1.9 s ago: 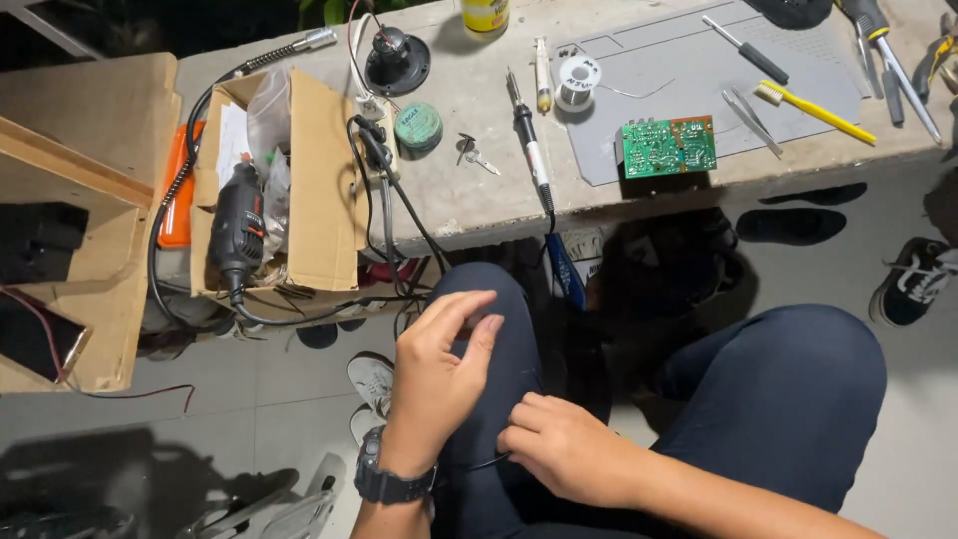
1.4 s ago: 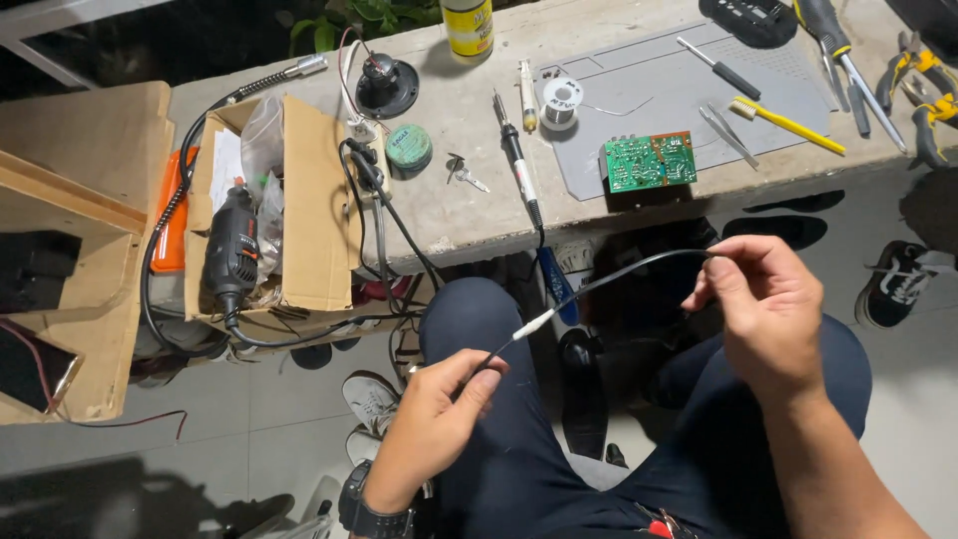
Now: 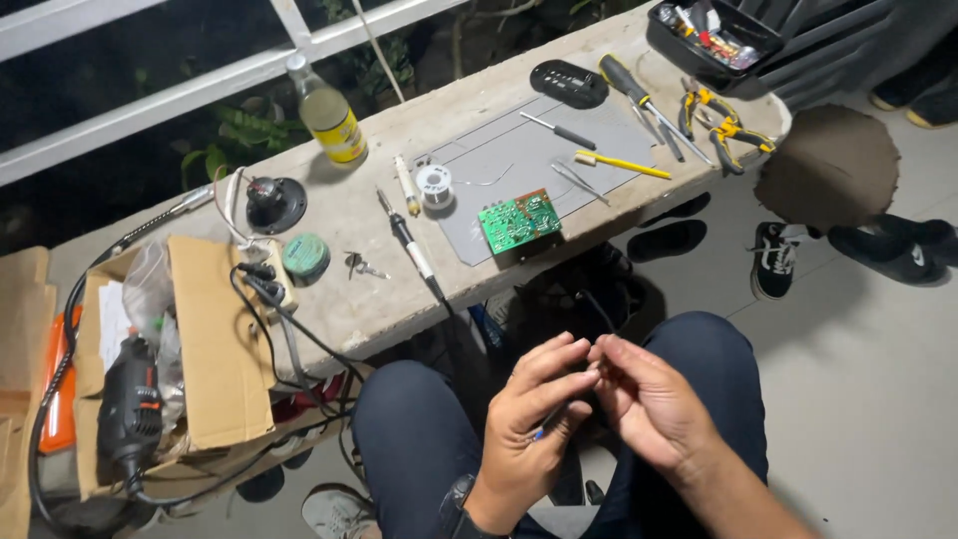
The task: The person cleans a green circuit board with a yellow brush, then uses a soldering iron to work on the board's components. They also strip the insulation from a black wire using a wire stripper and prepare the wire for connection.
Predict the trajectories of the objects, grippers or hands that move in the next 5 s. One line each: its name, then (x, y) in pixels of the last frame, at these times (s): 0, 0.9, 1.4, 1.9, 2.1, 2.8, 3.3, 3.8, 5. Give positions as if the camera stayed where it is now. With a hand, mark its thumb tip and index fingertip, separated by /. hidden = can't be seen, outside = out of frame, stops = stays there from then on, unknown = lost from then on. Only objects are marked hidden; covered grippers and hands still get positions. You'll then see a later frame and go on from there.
short black wire: (596, 308) (590, 227) (564, 241) (579, 251) (616, 223) (656, 183) (646, 172) (632, 166) hidden
yellow brush: (623, 163) (623, 163) (623, 163) (623, 163) (623, 163) (623, 163) (623, 163) (623, 163) (657, 174)
left hand: (584, 403)/(596, 374) (586, 245)/(601, 253) (566, 257)/(579, 253) (574, 262)/(593, 253) (614, 230)/(616, 219) (662, 191)/(653, 190) (649, 186)/(659, 173) (634, 179)/(640, 167) (560, 241)/(523, 185)
right hand: (608, 343)/(600, 349) (600, 193)/(599, 201) (573, 233)/(570, 239) (578, 233)/(570, 226) (616, 211)/(613, 205) (702, 134)/(689, 148) (686, 5)/(686, 8) (674, 22)/(681, 9) (577, 196)/(572, 179)

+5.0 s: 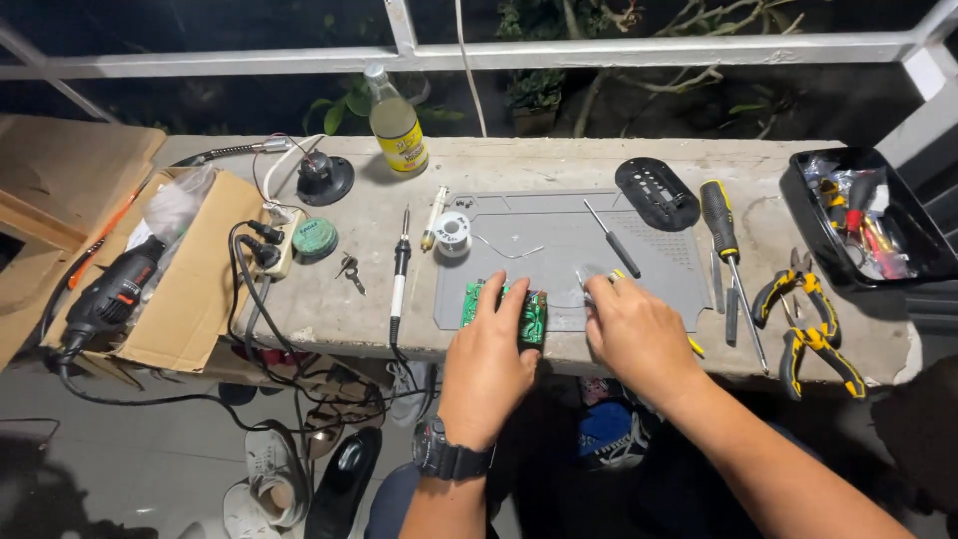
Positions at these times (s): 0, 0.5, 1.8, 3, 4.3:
short black wire: hidden hidden (600, 401) (580, 407) (520, 332)
green circuit board: (503, 311) (499, 306) (505, 288) stops
yellow brush: (692, 343) hidden (688, 260) stops
metal tweezers: (585, 292) (645, 252) (653, 259) stops
silver craft knife: hidden (664, 261) (629, 407) (594, 399) (616, 330)
left hand: (531, 357)/(523, 282) (522, 341)/(514, 281) (617, 430)/(619, 420) (598, 432)/(587, 440) (582, 328)/(569, 327)
right hand: (590, 317)/(596, 298) (661, 276)/(663, 260) (644, 410)/(615, 377) (613, 454)/(609, 445) (647, 317)/(659, 285)

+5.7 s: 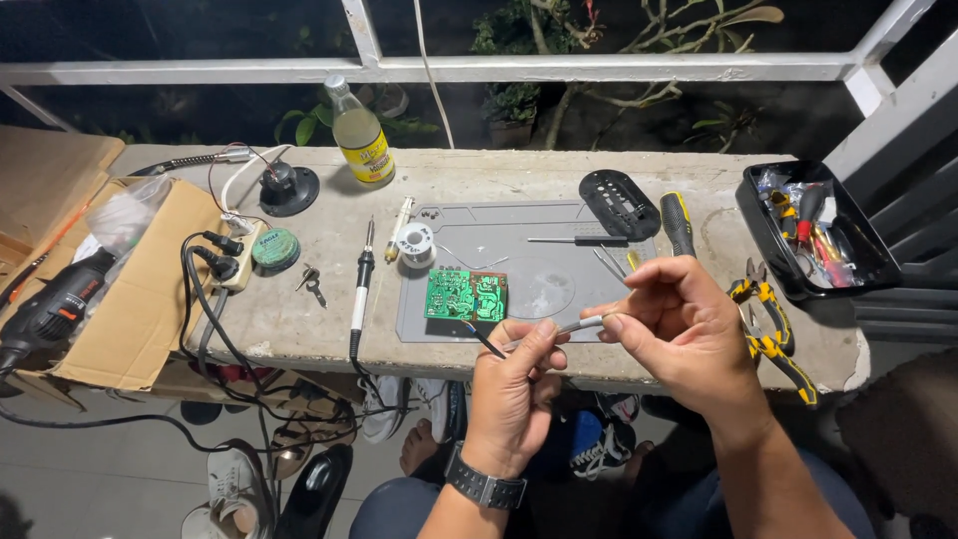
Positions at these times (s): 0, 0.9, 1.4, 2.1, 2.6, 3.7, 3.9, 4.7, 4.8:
short black wire: (489, 344) (501, 344) (508, 347) (526, 357) (521, 362) (545, 368) (542, 367) (533, 363) (532, 362)
left hand: (551, 326)/(535, 336) (550, 319)/(551, 333) (558, 323)/(561, 335) (593, 349)/(605, 346) (587, 345)/(594, 346) (571, 340)/(578, 367) stops
right hand: (607, 323)/(632, 286) (597, 308)/(596, 298) (600, 320)/(588, 305) (606, 314)/(581, 304) (600, 311)/(591, 316) (594, 309)/(574, 308) (590, 308)/(571, 307) (588, 298)/(555, 306) (586, 297)/(558, 309)

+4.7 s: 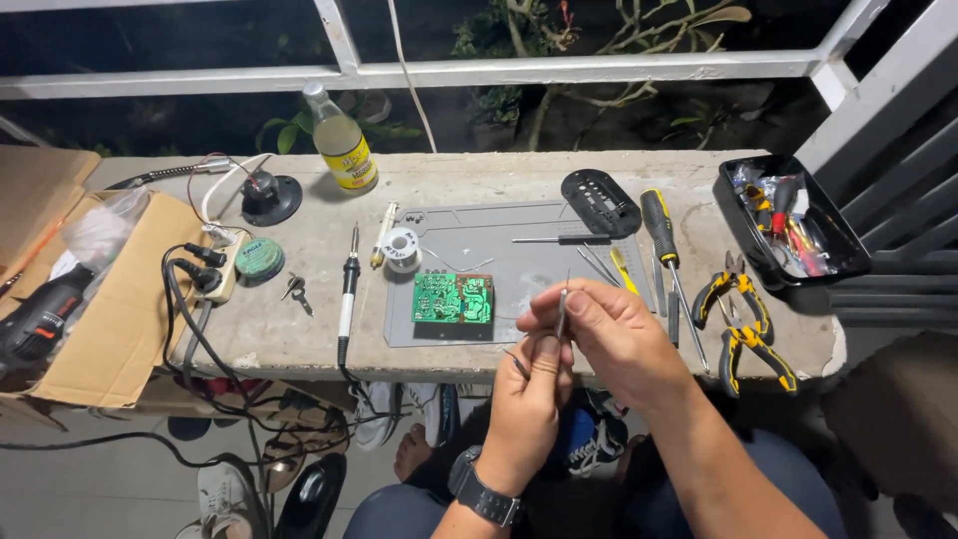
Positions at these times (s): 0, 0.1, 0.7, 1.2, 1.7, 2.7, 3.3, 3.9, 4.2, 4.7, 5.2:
short black wire: (519, 365) (518, 365) (459, 367) (498, 360) (537, 352) (534, 350) (531, 352) (529, 352) (534, 350) (533, 349) (527, 345)
silver craft knife: (561, 317) (560, 318) (579, 295) (530, 361) (591, 333) (575, 329) (567, 331) (561, 333) (570, 325) (617, 291) (588, 315)
left hand: (552, 339)/(569, 366) (552, 339)/(566, 366) (512, 342)/(527, 340) (511, 375)/(511, 377) (539, 355)/(542, 351) (537, 360)/(533, 352) (528, 353)/(525, 357) (521, 350)/(521, 358) (535, 364)/(535, 357) (524, 361)/(523, 357) (521, 357)/(520, 354)
right hand: (570, 299)/(538, 307) (568, 298)/(542, 310) (551, 292)/(540, 300) (487, 388)/(483, 361) (541, 343)/(542, 329) (539, 343)/(546, 345) (538, 347)/(539, 355) (540, 345)/(538, 360) (550, 331)/(550, 352) (594, 284)/(587, 303) (567, 322)/(559, 321)

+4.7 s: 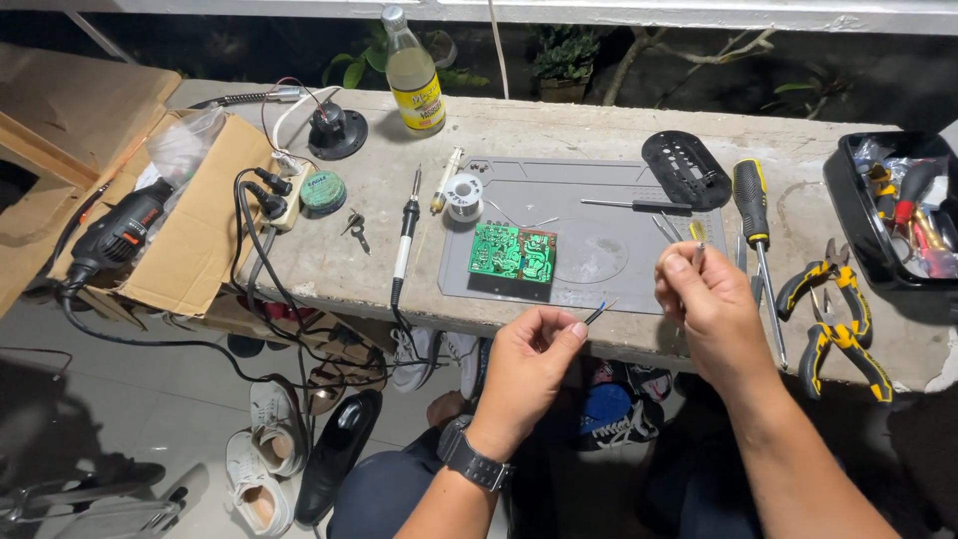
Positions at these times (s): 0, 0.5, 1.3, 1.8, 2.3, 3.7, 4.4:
short black wire: (591, 316) (586, 311) (584, 312) (585, 311) (585, 326) (575, 324) (573, 325)
silver craft knife: (696, 266) (656, 289) (627, 294) (733, 265) (670, 307) (652, 317) (648, 316)
left hand: (580, 327)/(579, 322) (578, 323)/(576, 320) (568, 322)/(572, 312) (561, 314)/(572, 304) (544, 328)/(570, 327) (555, 330)/(559, 301) (555, 328)/(557, 301)
right hand: (670, 256)/(659, 275) (631, 293)/(623, 291) (628, 299)/(610, 285) (695, 278)/(676, 238) (619, 329)/(619, 309) (604, 328)/(604, 318) (601, 332)/(601, 319)

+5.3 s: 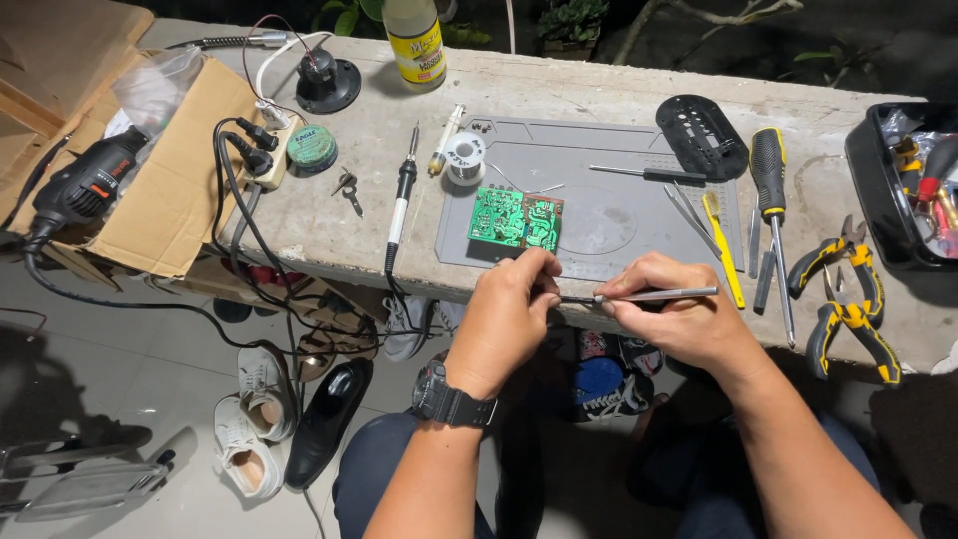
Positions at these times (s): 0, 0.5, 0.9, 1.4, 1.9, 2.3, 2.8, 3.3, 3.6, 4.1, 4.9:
silver craft knife: (657, 295) (662, 293) (666, 293) (670, 290) (674, 290) stops
right hand: (611, 308)/(609, 297) (615, 306)/(611, 294) (620, 306)/(614, 294) (624, 305)/(618, 295) (630, 306)/(624, 294) stops

